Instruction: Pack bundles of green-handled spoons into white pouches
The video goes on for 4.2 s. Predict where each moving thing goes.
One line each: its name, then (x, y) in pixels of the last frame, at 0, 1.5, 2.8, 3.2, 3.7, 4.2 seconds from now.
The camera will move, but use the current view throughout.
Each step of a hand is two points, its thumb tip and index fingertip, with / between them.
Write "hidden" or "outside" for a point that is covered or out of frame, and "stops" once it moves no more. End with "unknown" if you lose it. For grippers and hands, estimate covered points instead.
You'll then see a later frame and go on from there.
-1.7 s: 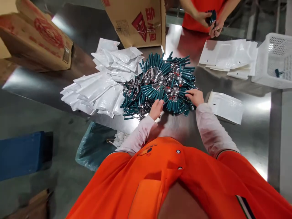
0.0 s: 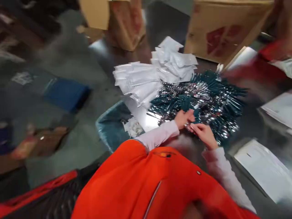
bundle of green-handled spoons: (188, 113) (189, 124) (173, 152) (179, 138) (193, 151) (192, 145)
green-handled spoon: hidden hidden hidden (205, 165) (200, 149) hidden
right hand: (200, 129)/(198, 134) (211, 129)/(210, 128) unknown

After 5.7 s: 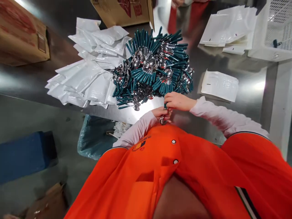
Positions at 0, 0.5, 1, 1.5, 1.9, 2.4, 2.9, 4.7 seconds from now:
bundle of green-handled spoons: (165, 108) (165, 105) (166, 97) (160, 101) (160, 104) (161, 106) (158, 107) (152, 110)
green-handled spoon: hidden (187, 80) (198, 90) hidden hidden hidden hidden hidden
green-handled spoon: hidden hidden hidden (183, 90) (193, 86) (208, 83) (177, 107) hidden
left hand: (173, 109)/(171, 112) (169, 107)/(172, 109) (169, 93)/(170, 102) (168, 102)/(164, 106) (166, 107)/(164, 106) (168, 113)/(163, 110) (165, 107)/(161, 112) (156, 115)/(155, 113)
right hand: (165, 109)/(167, 109) (188, 78)/(189, 76) (211, 84)/(208, 84) (184, 89)/(185, 89) (199, 85)/(198, 86) (218, 76)/(219, 75) (181, 95)/(182, 91) (203, 90)/(206, 87)

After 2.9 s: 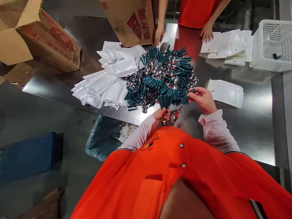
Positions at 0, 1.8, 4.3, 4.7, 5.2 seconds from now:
bundle of green-handled spoons: (165, 106) (159, 112) (168, 105) (167, 110) (166, 122)
white padded pouch: (225, 93) (230, 93) (169, 117) (165, 126) (164, 127)
left hand: (172, 106)/(168, 112) (163, 116)/(162, 115) (172, 95)/(180, 81) (165, 110)/(170, 103) (159, 118)/(162, 116)
right hand: (186, 94)/(187, 92) (209, 96)/(211, 94) (161, 103)/(158, 99) (162, 123)/(160, 114) (173, 119)/(170, 117)

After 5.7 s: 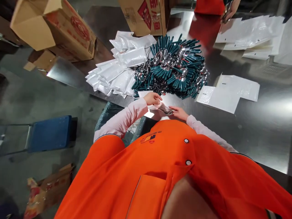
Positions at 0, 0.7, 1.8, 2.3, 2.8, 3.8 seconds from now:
bundle of green-handled spoons: (166, 110) (167, 110) (171, 110) (173, 104) hidden hidden
white padded pouch: (162, 112) (166, 107) (169, 108) (171, 107) (173, 106) (168, 107)
left hand: (160, 105)/(161, 101) (162, 106)/(163, 102) (161, 98)/(163, 100) (165, 96)/(168, 95) (177, 111)/(174, 106) unknown
right hand: (170, 114)/(168, 108) (171, 110)/(175, 111) (178, 110)/(184, 109) (173, 109)/(172, 105) (175, 104)/(175, 106) (172, 102)/(174, 104)

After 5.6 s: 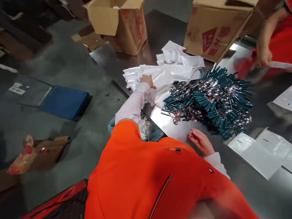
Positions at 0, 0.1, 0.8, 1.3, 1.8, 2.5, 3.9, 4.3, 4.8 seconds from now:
bundle of green-handled spoons: hidden hidden hidden hidden hidden (203, 94) (225, 86) (227, 87) (240, 88)
right hand: (193, 131)/(192, 130) (193, 133)/(192, 133) (222, 115)/(220, 115) (218, 104)/(216, 105) (214, 99)/(210, 93) (205, 100)/(197, 94) (224, 85)/(221, 82) (222, 87)/(221, 85) (229, 88)/(228, 87)

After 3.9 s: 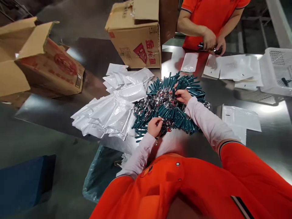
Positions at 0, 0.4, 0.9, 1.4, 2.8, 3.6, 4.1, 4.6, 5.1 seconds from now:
bundle of green-handled spoons: (176, 93) (176, 94) (185, 96) (185, 132) (210, 160) (198, 157) (202, 153) (196, 155) (193, 154)
white padded pouch: (237, 134) (237, 134) (237, 134) (237, 134) (237, 134) (237, 135) (226, 150) (234, 153) (245, 160)
left hand: (162, 120)/(162, 119) (174, 100)/(173, 100) (175, 116)/(170, 102) (181, 131)/(181, 126) (199, 150)/(198, 146) (202, 166)/(199, 155) (200, 159)/(196, 153) (203, 158)/(196, 145) (203, 154)/(198, 148)
right hand: (174, 93)/(171, 90) (172, 97)/(172, 95) (177, 99)/(176, 97) (175, 142)/(178, 126) (215, 196)/(238, 159) (210, 126)/(210, 124) (206, 151)/(202, 147) (208, 154)/(202, 152) (212, 159)/(205, 151)

